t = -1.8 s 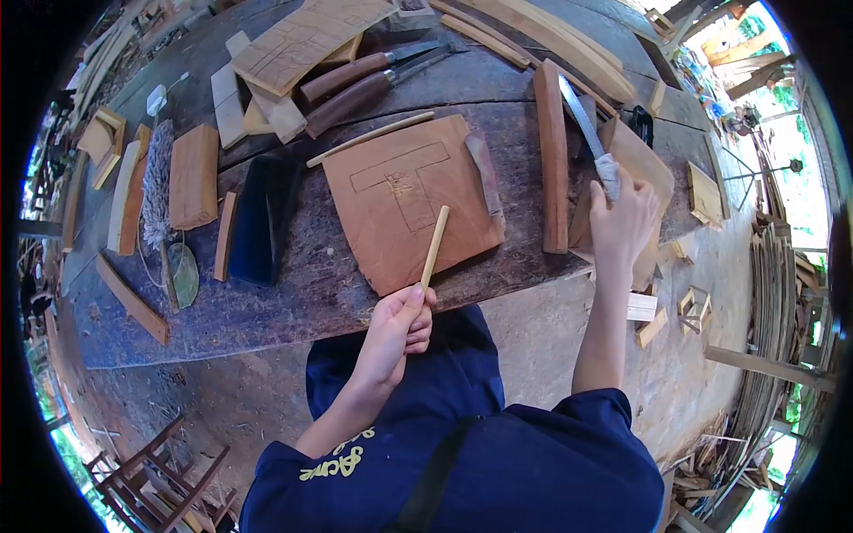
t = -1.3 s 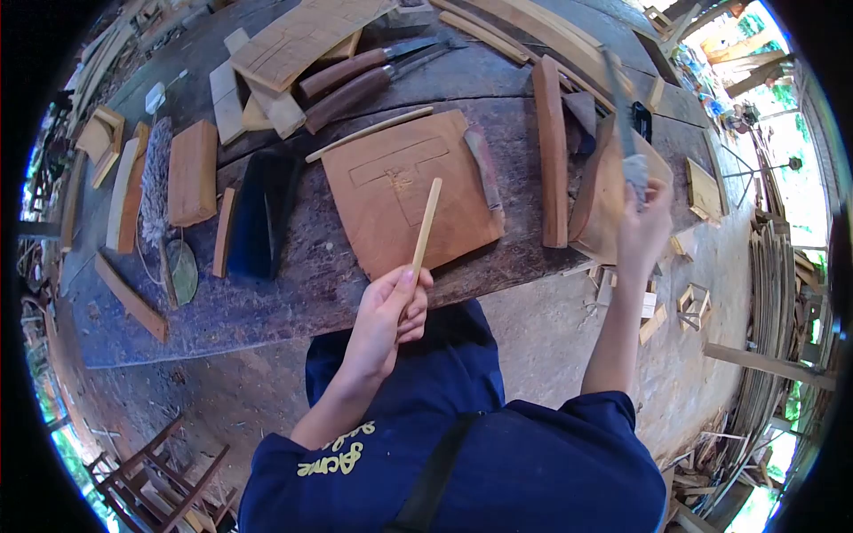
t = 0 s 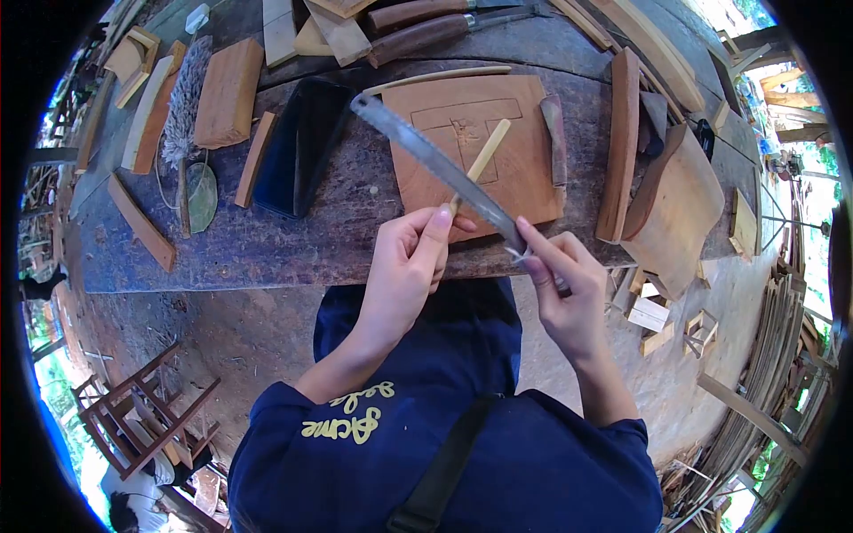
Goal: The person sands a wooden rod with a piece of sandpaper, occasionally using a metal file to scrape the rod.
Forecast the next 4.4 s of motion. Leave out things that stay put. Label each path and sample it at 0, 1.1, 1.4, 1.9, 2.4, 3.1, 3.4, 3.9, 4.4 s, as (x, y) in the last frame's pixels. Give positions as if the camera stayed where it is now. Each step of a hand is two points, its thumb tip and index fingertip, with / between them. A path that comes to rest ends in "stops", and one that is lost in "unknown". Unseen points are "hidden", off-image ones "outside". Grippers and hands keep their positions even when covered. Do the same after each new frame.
metal file with white wrapped handle: (462, 185) (457, 197) (449, 185) (457, 177) (477, 157) (469, 163) (471, 160) (483, 148) (491, 147)
left hand: (445, 208)/(471, 228) (446, 218)/(470, 240) (439, 205)/(463, 226) (445, 210)/(469, 229) (453, 214)/(475, 231) (451, 217)/(476, 233) stops
right hand: (526, 257)/(521, 219) (525, 256)/(516, 218) (521, 249)/(513, 208) (527, 246)/(519, 206) (540, 228)/(540, 188) (532, 237)/(527, 201) (536, 235)/(531, 195) (541, 227)/(536, 190) (534, 227)/(532, 191)

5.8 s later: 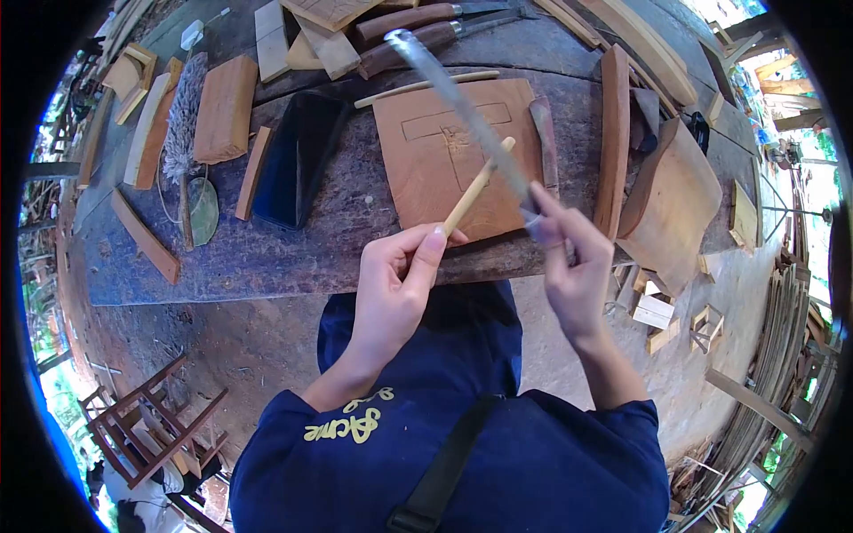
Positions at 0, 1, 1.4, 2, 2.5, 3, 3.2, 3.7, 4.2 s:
thin light wooden rod: (476, 187) (481, 185) (477, 183) (477, 181) (478, 184) (484, 186) (462, 181) (450, 175) (464, 198)
metal file with white wrapped handle: (489, 140) (487, 142) (468, 170) (461, 170) (460, 167) (664, 131) (686, 162) (678, 165) (678, 165)
left hand: (440, 228)/(463, 243) (444, 229)/(462, 236) (444, 233)/(457, 232) (443, 232)/(457, 233) (444, 238)/(456, 234) (441, 230)/(467, 248) (421, 226)/(449, 242) (416, 221)/(443, 233) (442, 227)/(458, 250)
right hand: (539, 218)/(538, 181) (541, 226)/(537, 187) (538, 236)/(529, 200) (530, 241)/(520, 204) (527, 247)/(520, 208) (659, 182)/(665, 163) (677, 193)/(697, 178) (547, 128)/(570, 110) (541, 148)/(537, 111)

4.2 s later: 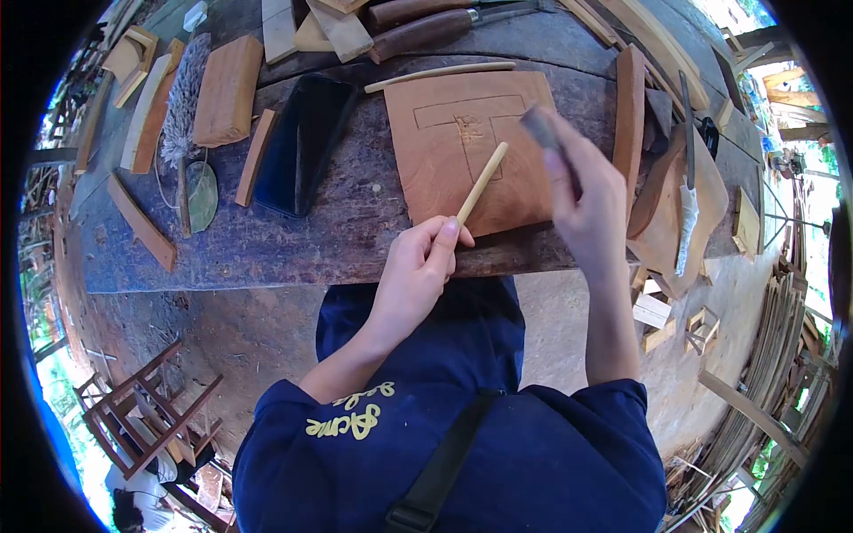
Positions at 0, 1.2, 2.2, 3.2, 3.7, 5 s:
thin light wooden rod: (477, 191) (472, 192) (470, 185) (457, 198) stops
rolled piece of sandpaper: (553, 147) (493, 189) (581, 161) (474, 197) (493, 181) (461, 203)
left hand: (453, 219)/(468, 244) (454, 218)/(468, 242) (449, 210)/(470, 230) (433, 241)/(439, 246) (433, 234)/(441, 241) (435, 231)/(443, 238)
right hand: (561, 145)/(559, 106) (505, 203)/(479, 162) (580, 147)/(567, 124) (477, 200)/(466, 155) (496, 185)/(471, 142) (463, 192)/(449, 175)

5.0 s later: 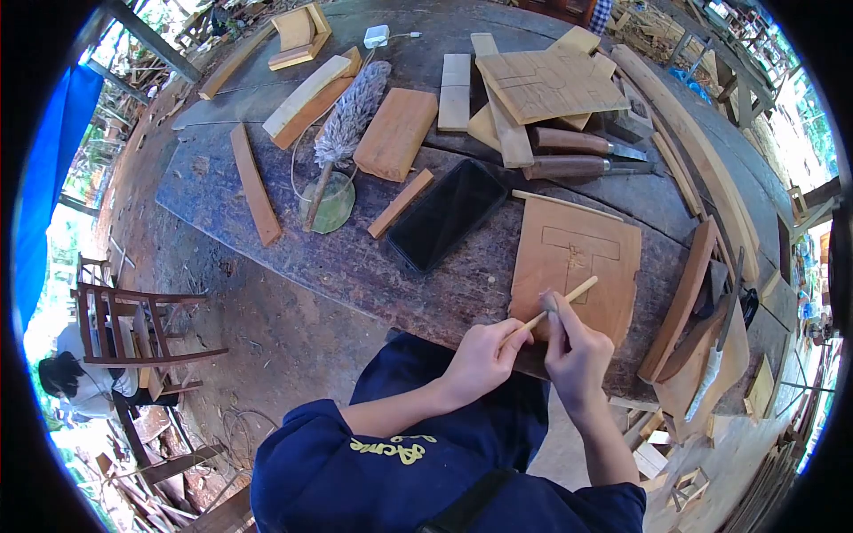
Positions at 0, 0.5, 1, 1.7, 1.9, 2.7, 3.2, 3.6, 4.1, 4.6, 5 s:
rolled piece of sandpaper: (554, 317) (644, 298) (592, 306) (589, 299) (586, 302) (587, 300) (574, 308) (595, 298) (573, 314) (588, 306) (596, 300)
right hand: (559, 310)/(554, 293) (645, 295)/(646, 277) (586, 302)/(593, 289) (585, 291)/(586, 284) (585, 292)/(584, 289) (586, 288)/(585, 287) (577, 296)/(579, 295) (593, 287)/(595, 286) (574, 306)/(577, 303) (584, 293)/(586, 291) (588, 295)/(588, 294)

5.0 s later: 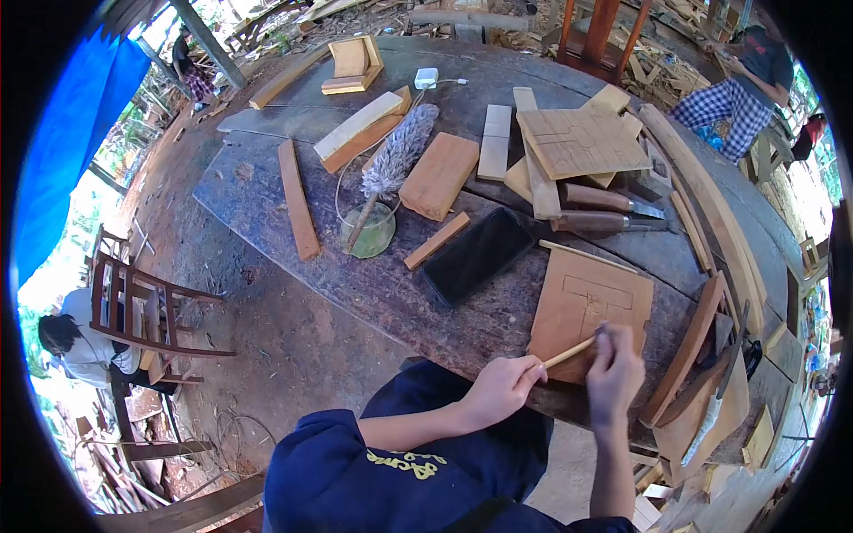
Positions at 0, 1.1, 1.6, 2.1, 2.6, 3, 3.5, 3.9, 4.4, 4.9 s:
thin light wooden rod: (565, 354) (569, 354) (565, 356) (563, 355) (564, 355) (569, 351) (570, 352) (557, 359) (586, 342) (580, 349)
rolled piece of sandpaper: (605, 344) (616, 337) (597, 351) (602, 348) (603, 345) (587, 357) (617, 336) (596, 348) (633, 346) (599, 346)
left hand: (541, 368)/(539, 378) (541, 368)/(540, 377) (541, 368)/(540, 378) (541, 366)/(540, 377) (542, 366)/(541, 376) (541, 366)/(539, 379) (541, 367)/(537, 379) (542, 367)/(539, 378) (553, 358)/(560, 343) (547, 362)/(562, 346)
right hand: (598, 339)/(599, 338) (616, 327)/(617, 325) (596, 343)/(596, 341) (601, 337)/(601, 335) (605, 335)/(606, 335) (586, 346)/(585, 342) (615, 329)/(620, 308) (595, 342)/(598, 319) (632, 339)/(642, 316) (599, 340)/(604, 319)

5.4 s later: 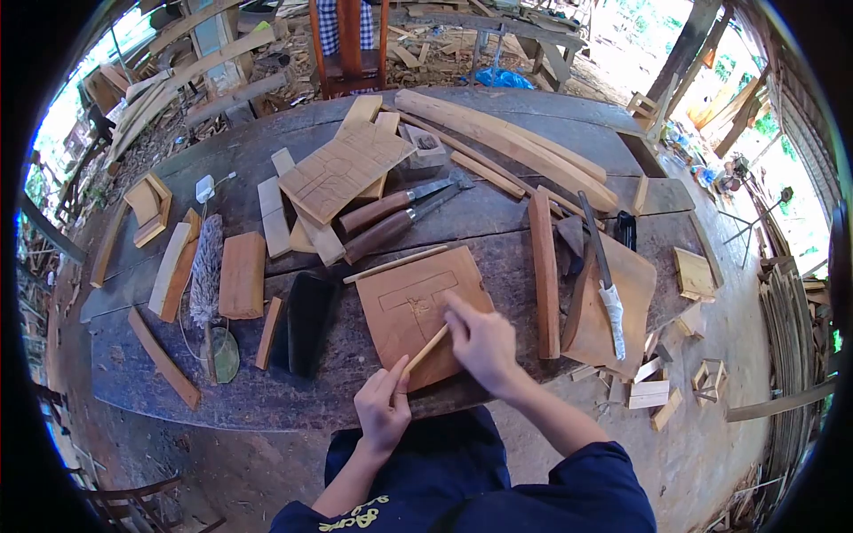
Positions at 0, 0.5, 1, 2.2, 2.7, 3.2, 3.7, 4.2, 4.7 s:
thin light wooden rod: (425, 350) (428, 347) (396, 347) (458, 351) (465, 361) (465, 362) (458, 351) (446, 348) (453, 353)
rolled piece of sandpaper: (458, 324) (441, 343) (489, 354) (449, 372) (493, 329) (466, 364) (473, 348) (487, 349) (462, 362)
left hand: (404, 376)/(406, 358) (402, 375)/(403, 359) (401, 354)/(392, 343) (434, 381)/(439, 398) (445, 384)/(447, 406) (442, 388)/(447, 409) (439, 380)/(440, 382) (423, 377)/(423, 380) (429, 380)/(428, 385)
right hand: (449, 317)/(445, 296) (439, 341)/(436, 321) (485, 351)/(486, 335) (446, 370)/(438, 341) (486, 324)/(484, 297) (459, 360)/(452, 335) (479, 341)/(468, 314) (485, 347)/(470, 322) (461, 366)/(445, 345)

